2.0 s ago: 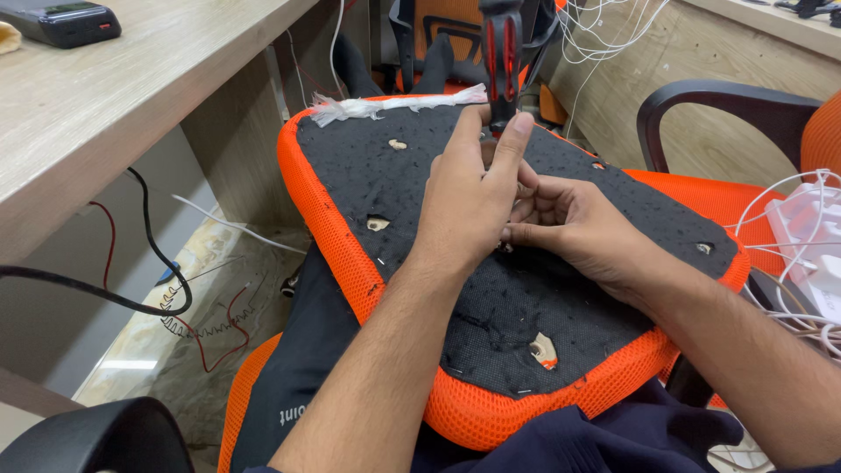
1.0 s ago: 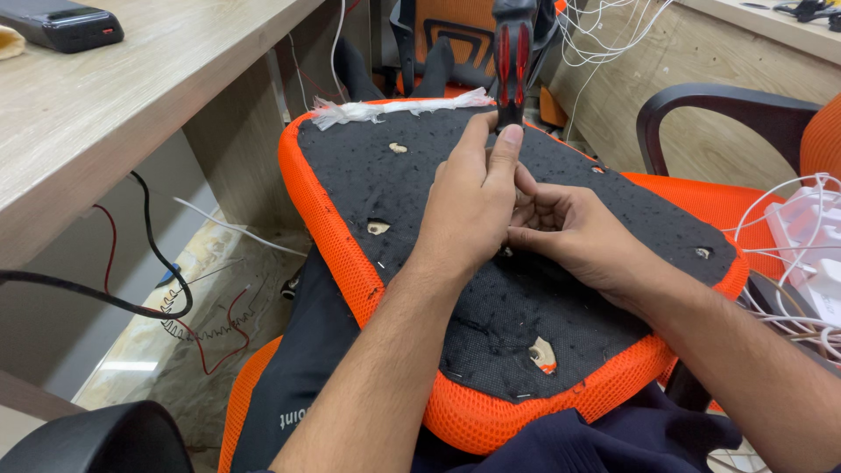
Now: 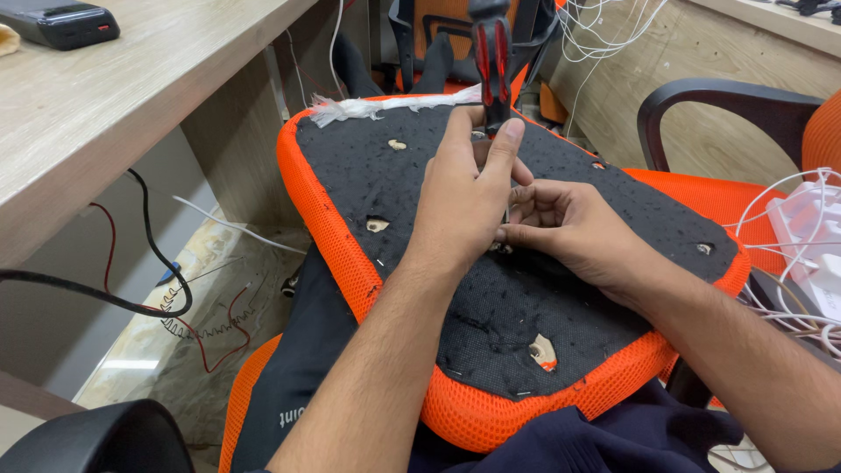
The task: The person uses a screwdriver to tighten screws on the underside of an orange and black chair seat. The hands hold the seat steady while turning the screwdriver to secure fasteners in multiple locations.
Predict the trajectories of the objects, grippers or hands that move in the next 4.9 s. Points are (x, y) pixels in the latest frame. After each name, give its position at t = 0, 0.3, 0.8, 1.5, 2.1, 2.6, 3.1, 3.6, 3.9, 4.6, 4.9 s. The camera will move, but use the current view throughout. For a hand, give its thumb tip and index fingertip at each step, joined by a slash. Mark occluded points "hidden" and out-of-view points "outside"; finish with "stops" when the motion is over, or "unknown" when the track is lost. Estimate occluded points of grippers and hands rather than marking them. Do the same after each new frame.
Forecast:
red and black screwdriver: (497, 108) (518, 107) (508, 107) (533, 108) (568, 114) (573, 120) (551, 112) (549, 113) (548, 114) stops
left hand: (516, 122)/(502, 117) (530, 118)/(503, 107) (520, 128)/(503, 122) (534, 159)/(521, 155) (525, 205)/(519, 205) (514, 232)/(507, 231) (507, 229)/(506, 228) (504, 229)/(508, 225) (507, 229)/(502, 227) (511, 233)/(505, 224) (511, 235)/(504, 221)
right hand: (502, 229)/(490, 210) (507, 227)/(493, 207) (499, 230)/(483, 193) (518, 214)/(507, 175) (541, 176)/(529, 153) (533, 183)/(522, 156) (530, 185)/(518, 166) (530, 185)/(521, 172) (528, 191)/(522, 176) (532, 182)/(529, 176) (528, 182)/(525, 176)

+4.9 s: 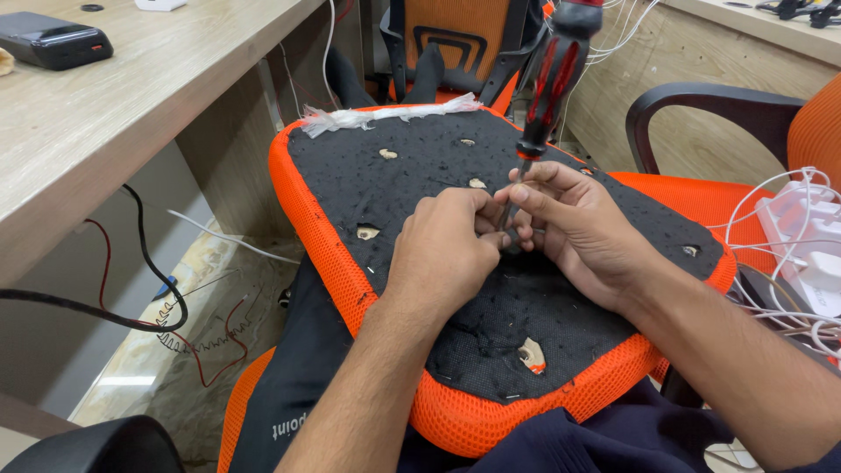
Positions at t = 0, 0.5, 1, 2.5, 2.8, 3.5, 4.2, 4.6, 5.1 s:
red and black screwdriver: (537, 126) (558, 127) (546, 125) (539, 130) (541, 127) (516, 126) (531, 126) (522, 122) (538, 121)

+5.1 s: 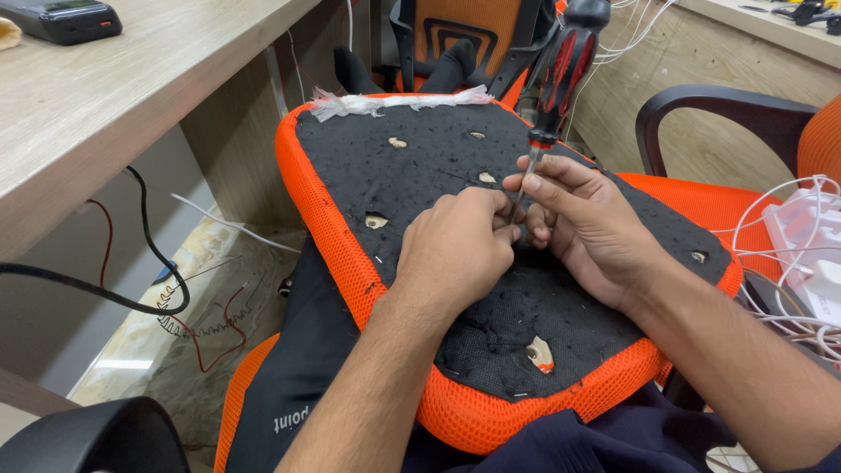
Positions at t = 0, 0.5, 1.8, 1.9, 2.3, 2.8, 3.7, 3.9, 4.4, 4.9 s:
red and black screwdriver: (548, 118) (542, 117) (531, 124) (534, 120) (500, 116) (493, 114) (506, 116) (493, 119) (523, 112) (506, 112)
left hand: (511, 234)/(507, 231) (506, 235)/(499, 238) (534, 156)/(488, 119) (538, 141)/(512, 127) (498, 116)/(515, 131) (496, 129)/(496, 133) (508, 129)/(516, 130) (488, 127)/(498, 130) (546, 115)/(533, 143) (523, 113)/(516, 115)
right hand: (534, 178)/(523, 169) (535, 177)/(523, 170) (517, 193)/(517, 180) (517, 195)/(517, 180) (494, 231)/(494, 205) (492, 243)/(493, 227) (486, 246)/(486, 159) (487, 239)/(478, 204) (489, 242)/(490, 198) (486, 245)/(493, 187)

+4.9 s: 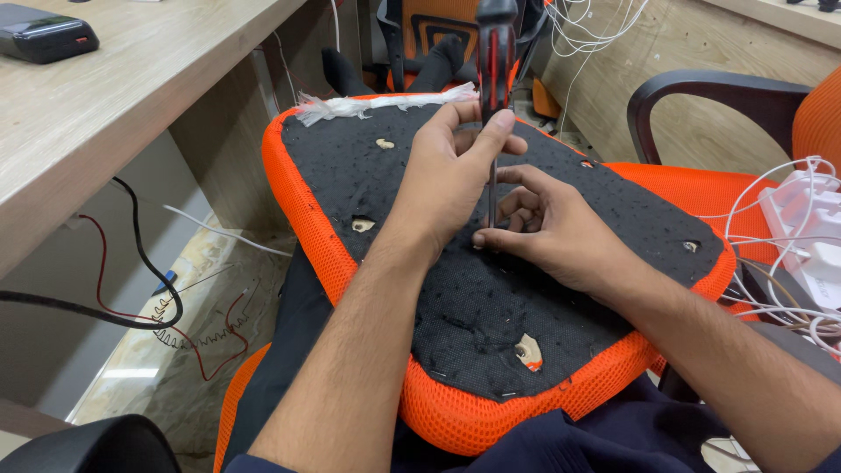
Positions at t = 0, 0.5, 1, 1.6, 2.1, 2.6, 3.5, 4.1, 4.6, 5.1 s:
red and black screwdriver: (494, 108) (482, 108) (498, 107) (492, 108) (495, 109) (504, 112) (509, 113) (531, 119) (526, 118) (516, 121)
left hand: (510, 108)/(505, 110) (493, 113)/(479, 117) (499, 109)/(517, 134) (493, 111)/(505, 128) (487, 123)/(497, 132) (511, 132)/(512, 133) (498, 123)/(511, 132) (511, 194)/(501, 183) (507, 222)/(494, 215) (502, 234)/(495, 228)
right hand: (481, 241)/(487, 183) (486, 231)/(478, 183) (483, 236)/(493, 208) (484, 238)/(470, 190) (484, 239)/(466, 178) (484, 241)/(471, 194) (482, 237)/(478, 192) (536, 167)/(529, 157) (526, 170)/(526, 157) (515, 176)/(515, 166)

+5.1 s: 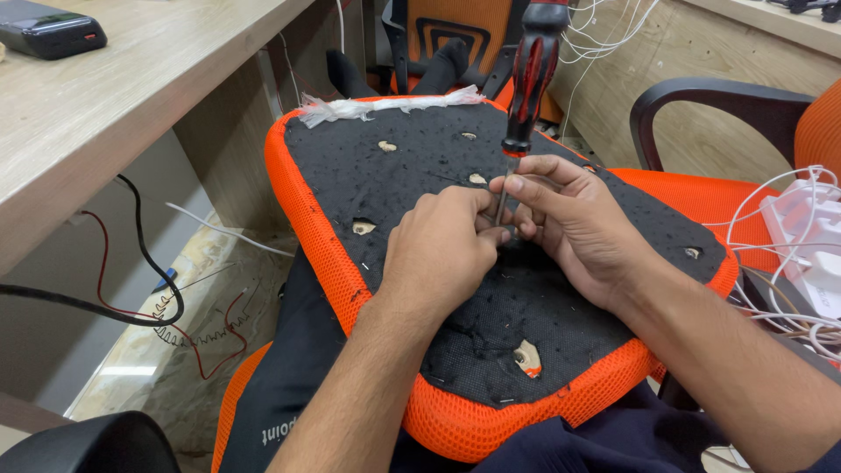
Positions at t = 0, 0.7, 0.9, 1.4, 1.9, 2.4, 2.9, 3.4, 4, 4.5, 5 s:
left hand: (503, 237)/(496, 231) (507, 247)/(493, 233) (502, 244)/(495, 231) (500, 239)/(499, 231) (497, 234)/(491, 233) (501, 230)/(495, 226) (500, 231)/(498, 226) (493, 242)/(495, 230) (494, 242)/(497, 234) (492, 239)/(492, 227) (503, 239)/(493, 209)
right hand: (517, 179)/(517, 170) (511, 190)/(512, 179) (509, 193)/(510, 182) (510, 200)/(505, 183) (509, 201)/(505, 186) (510, 192)/(506, 180) (506, 193)/(500, 182) (503, 200)/(502, 185) (511, 197)/(512, 183) stops

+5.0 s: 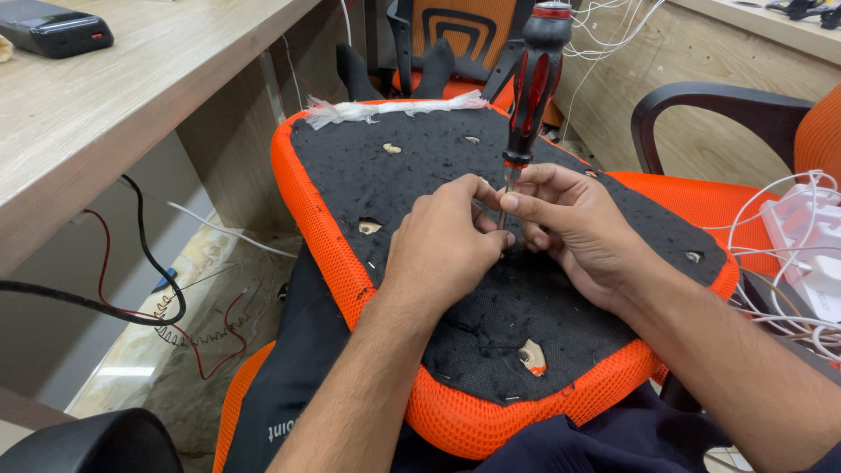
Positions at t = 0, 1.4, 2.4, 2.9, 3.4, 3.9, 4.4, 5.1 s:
red and black screwdriver: (520, 134) (525, 132) (521, 136) (524, 133) (505, 122) (492, 120) (496, 120) (513, 120)
left hand: (506, 242)/(496, 212) (507, 236)/(501, 227) (508, 234)/(504, 230) (518, 162)/(489, 136) (517, 138)/(492, 128) (500, 130)/(508, 146) (493, 139)/(501, 147) (564, 106)/(507, 102)
right hand: (513, 199)/(519, 186) (522, 190)/(517, 181) (522, 191)/(522, 179) (518, 192)/(517, 180) (492, 225)/(495, 183) (483, 239)/(478, 188) (488, 227)/(490, 202) (487, 231)/(484, 202)

